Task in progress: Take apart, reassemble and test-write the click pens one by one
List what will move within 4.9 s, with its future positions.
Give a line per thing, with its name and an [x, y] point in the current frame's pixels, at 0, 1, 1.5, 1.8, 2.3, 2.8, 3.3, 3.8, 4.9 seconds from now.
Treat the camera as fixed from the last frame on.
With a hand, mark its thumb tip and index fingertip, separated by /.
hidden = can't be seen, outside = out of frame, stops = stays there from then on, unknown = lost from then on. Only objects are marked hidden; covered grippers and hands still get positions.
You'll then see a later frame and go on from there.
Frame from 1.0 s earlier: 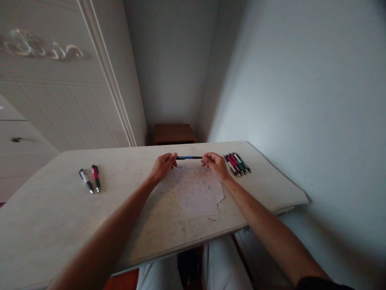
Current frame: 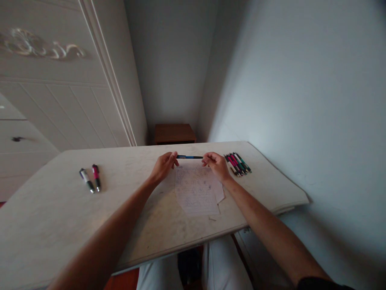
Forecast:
blue click pen: [190, 157] [192, 160] [177, 161] [166, 164] [165, 168] [166, 168] [167, 167] [172, 163] [212, 160]
left hand: [179, 154]/[178, 161] [183, 161]/[181, 160] [173, 150]/[171, 151] [164, 146]/[165, 149] [162, 147]/[163, 150] [162, 149]/[166, 149] [161, 149]/[166, 147] [163, 149]/[169, 147] [190, 167]/[191, 161]

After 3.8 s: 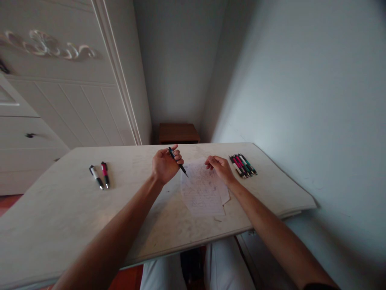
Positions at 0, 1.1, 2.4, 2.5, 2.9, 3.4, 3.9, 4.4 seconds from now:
blue click pen: [178, 163] [218, 161] [212, 166] [212, 166] [216, 163] [211, 167] [212, 167] [214, 165]
left hand: [170, 148]/[175, 147] [196, 167]/[196, 161] [190, 170]/[189, 164] stops
right hand: [210, 157]/[206, 164] [207, 162]/[208, 163] [202, 171]/[201, 174] [203, 170]/[202, 173] [205, 165]/[205, 168] [202, 171]/[200, 173] [202, 173]/[202, 177] [205, 170]/[205, 173]

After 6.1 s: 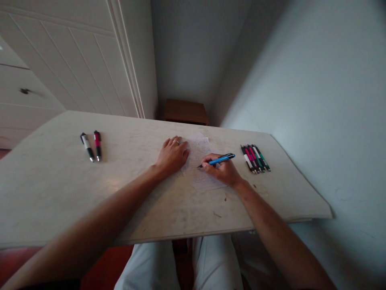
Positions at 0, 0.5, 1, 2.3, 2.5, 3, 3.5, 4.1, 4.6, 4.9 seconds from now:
blue click pen: [217, 161] [215, 161] [216, 160] [219, 158] [220, 156] [218, 159] [215, 159] [227, 151] [227, 150] [226, 154]
right hand: [204, 165]/[202, 166] [202, 163]/[199, 163] [203, 162]/[201, 164] [205, 160]/[204, 162] [206, 159]/[204, 160] [204, 163]/[203, 165] [203, 161]/[201, 162] [213, 152]/[211, 154] [214, 150]/[212, 147] [212, 152]/[210, 148]

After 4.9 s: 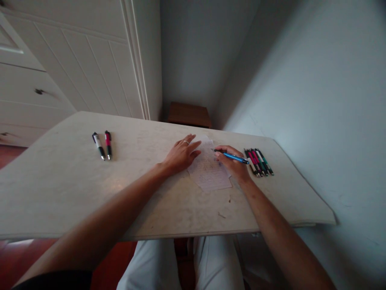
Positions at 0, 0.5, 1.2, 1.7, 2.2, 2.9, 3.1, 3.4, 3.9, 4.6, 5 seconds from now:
scribbled paper: [207, 164] [201, 155] [197, 155] stops
left hand: [198, 152]/[199, 144] [189, 149]/[191, 145] [199, 159]/[196, 147] stops
right hand: [217, 154]/[215, 150] [216, 158]/[215, 161] [211, 164]/[210, 166] [212, 163]/[211, 166] [211, 163]/[210, 166] [211, 163]/[210, 165] [213, 163]/[211, 165] [213, 162]/[212, 165] [214, 162]/[212, 165] [215, 160]/[214, 162] [212, 164]/[211, 167]

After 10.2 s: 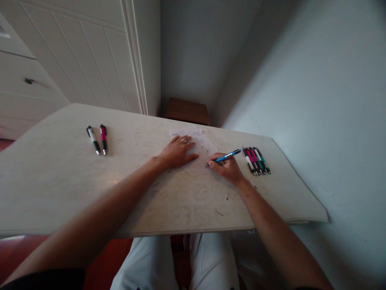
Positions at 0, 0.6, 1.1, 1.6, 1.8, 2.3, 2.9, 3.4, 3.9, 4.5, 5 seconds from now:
blue click pen: [224, 158] [223, 160] [224, 158] [225, 158] [226, 156] [224, 158] [236, 149] [240, 146] [233, 151] [214, 160] [211, 165]
right hand: [209, 163]/[207, 166] [207, 164]/[206, 166] [209, 163]/[207, 166] [211, 163]/[209, 166] [212, 161]/[210, 164] [209, 164]/[208, 167] [219, 150]/[219, 146] [226, 142]/[225, 144] [230, 143]/[217, 148] [202, 164]/[201, 167] [199, 169]/[198, 172]

